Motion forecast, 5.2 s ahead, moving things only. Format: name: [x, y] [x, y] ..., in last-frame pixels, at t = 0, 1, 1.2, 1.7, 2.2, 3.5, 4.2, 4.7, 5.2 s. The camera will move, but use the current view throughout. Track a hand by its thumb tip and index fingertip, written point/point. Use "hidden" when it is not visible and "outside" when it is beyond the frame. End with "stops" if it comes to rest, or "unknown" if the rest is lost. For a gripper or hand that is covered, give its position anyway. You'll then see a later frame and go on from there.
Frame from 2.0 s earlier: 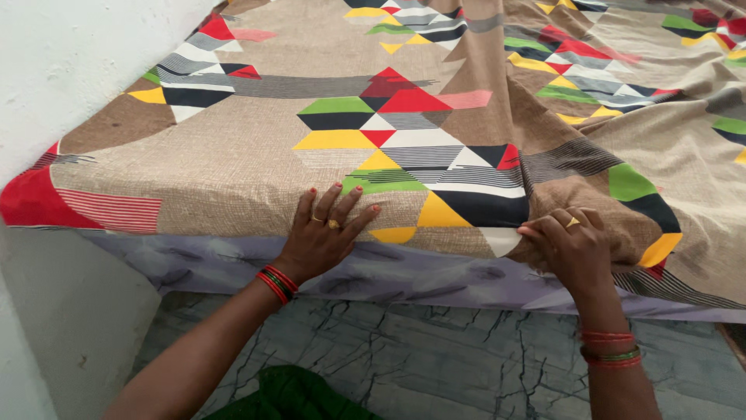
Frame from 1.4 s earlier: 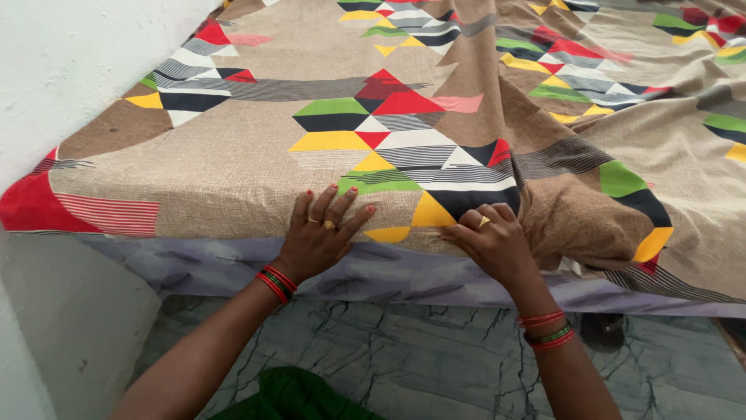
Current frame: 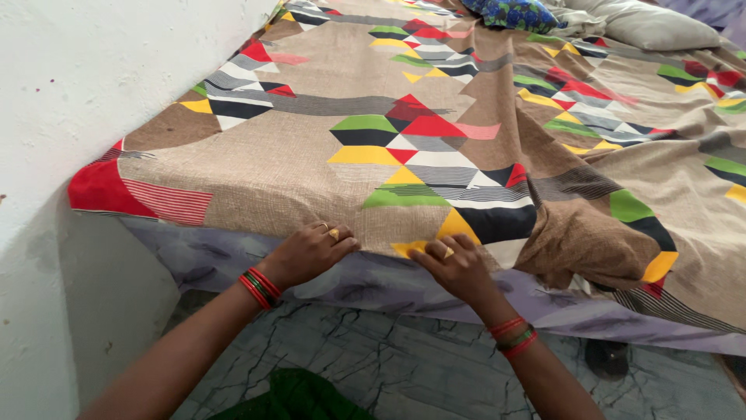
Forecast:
beige bedsheet with colourful geometric pattern: [402, 155] [401, 153] [401, 153] [401, 151] [402, 150] [390, 149] [386, 147] [377, 146] [386, 145]
left hand: [344, 252]/[351, 243] [316, 246]/[321, 241] [325, 242]/[328, 236] [323, 241]/[328, 232] [297, 235]/[302, 228] [257, 226]/[259, 211] [250, 228]/[249, 221] [218, 233]/[220, 207] [201, 214]/[202, 209]
right hand: [423, 258]/[410, 249] [428, 261]/[420, 255] [426, 258]/[421, 255] [386, 225]/[360, 208] [389, 239]/[360, 235] [348, 226]/[318, 225] [308, 245]/[286, 213] [299, 244]/[276, 212] [305, 225]/[279, 213]

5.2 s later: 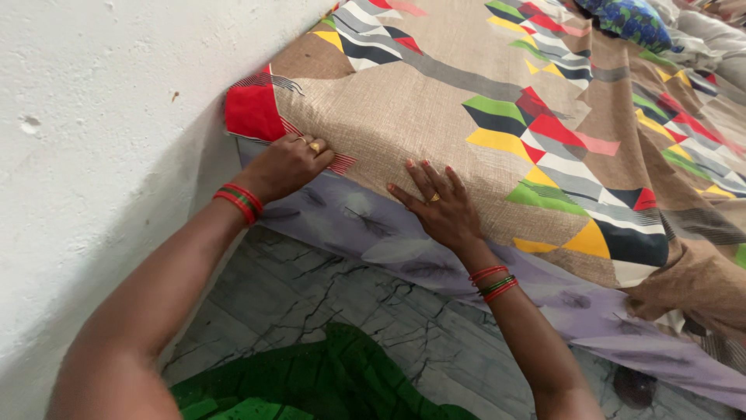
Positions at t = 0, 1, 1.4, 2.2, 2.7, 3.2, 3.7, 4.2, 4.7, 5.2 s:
beige bedsheet with colourful geometric pattern: [533, 153] [512, 141] [499, 141] [492, 155] [482, 160] [478, 158] [488, 158] [485, 157] [489, 158] [518, 154]
left hand: [318, 162]/[320, 158] [287, 142]/[291, 139] [300, 161]/[278, 142] [231, 108]/[224, 117] [338, 162]/[334, 122] [349, 165]/[354, 131] [342, 164]/[353, 132] [341, 165]/[353, 127] [417, 207]/[438, 156] [408, 181]/[431, 161]
right hand: [408, 203]/[390, 184] [383, 186]/[365, 170] [385, 182]/[365, 170] [384, 182]/[361, 172] [379, 180]/[355, 173] [374, 190]/[358, 166] [458, 197]/[439, 182] [453, 192]/[425, 186] [447, 203]/[424, 189] [500, 230]/[494, 196]

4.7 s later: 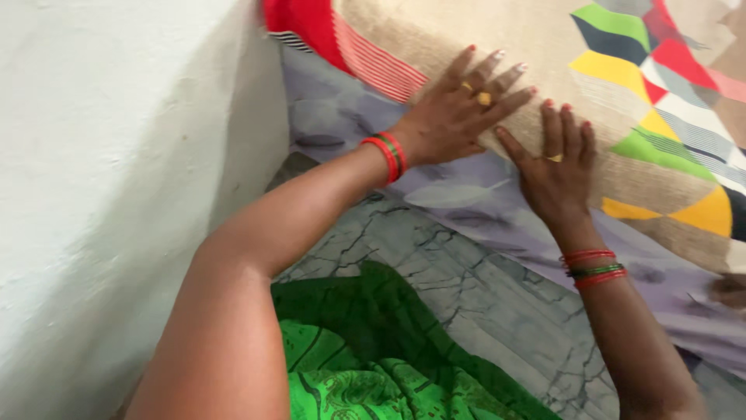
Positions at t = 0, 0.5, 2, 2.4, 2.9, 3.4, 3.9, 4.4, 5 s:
beige bedsheet with colourful geometric pattern: [600, 93] [641, 91] [652, 111] [644, 111] [673, 109] [669, 107] [674, 113] [651, 122] [650, 124]
left hand: [492, 146]/[540, 83] [488, 114]/[529, 89] [533, 157]/[594, 121] [561, 195]/[620, 129] [601, 168]/[649, 151] [590, 168]/[641, 150] [584, 167]/[623, 154] [577, 163]/[612, 154] [561, 201]/[621, 172]
right hand: [526, 147]/[502, 126] [582, 185]/[588, 144] [609, 195]/[641, 161] [601, 193]/[632, 163] [569, 247]/[580, 227] [696, 242]/[672, 226] [587, 313]/[571, 289] [645, 205]/[654, 182] [642, 212]/[641, 191]

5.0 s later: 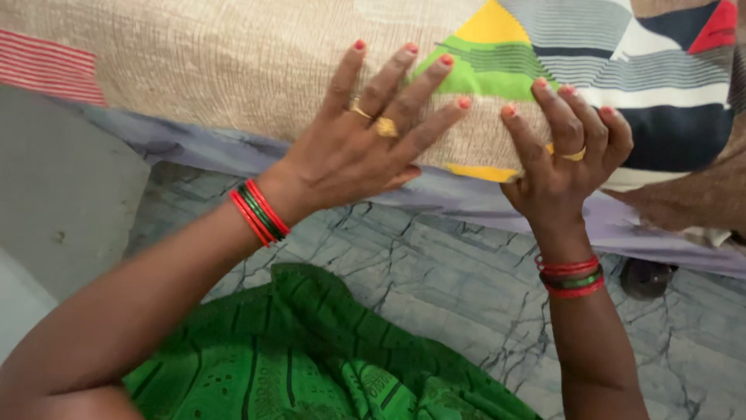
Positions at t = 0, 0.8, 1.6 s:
beige bedsheet with colourful geometric pattern: [484, 18] [484, 19] [480, 32]
left hand: [410, 160]/[460, 103] [440, 113]/[484, 88] [340, 68]/[391, 25]
right hand: [515, 144]/[505, 116] [510, 140]/[507, 102] [550, 131]/[522, 86]

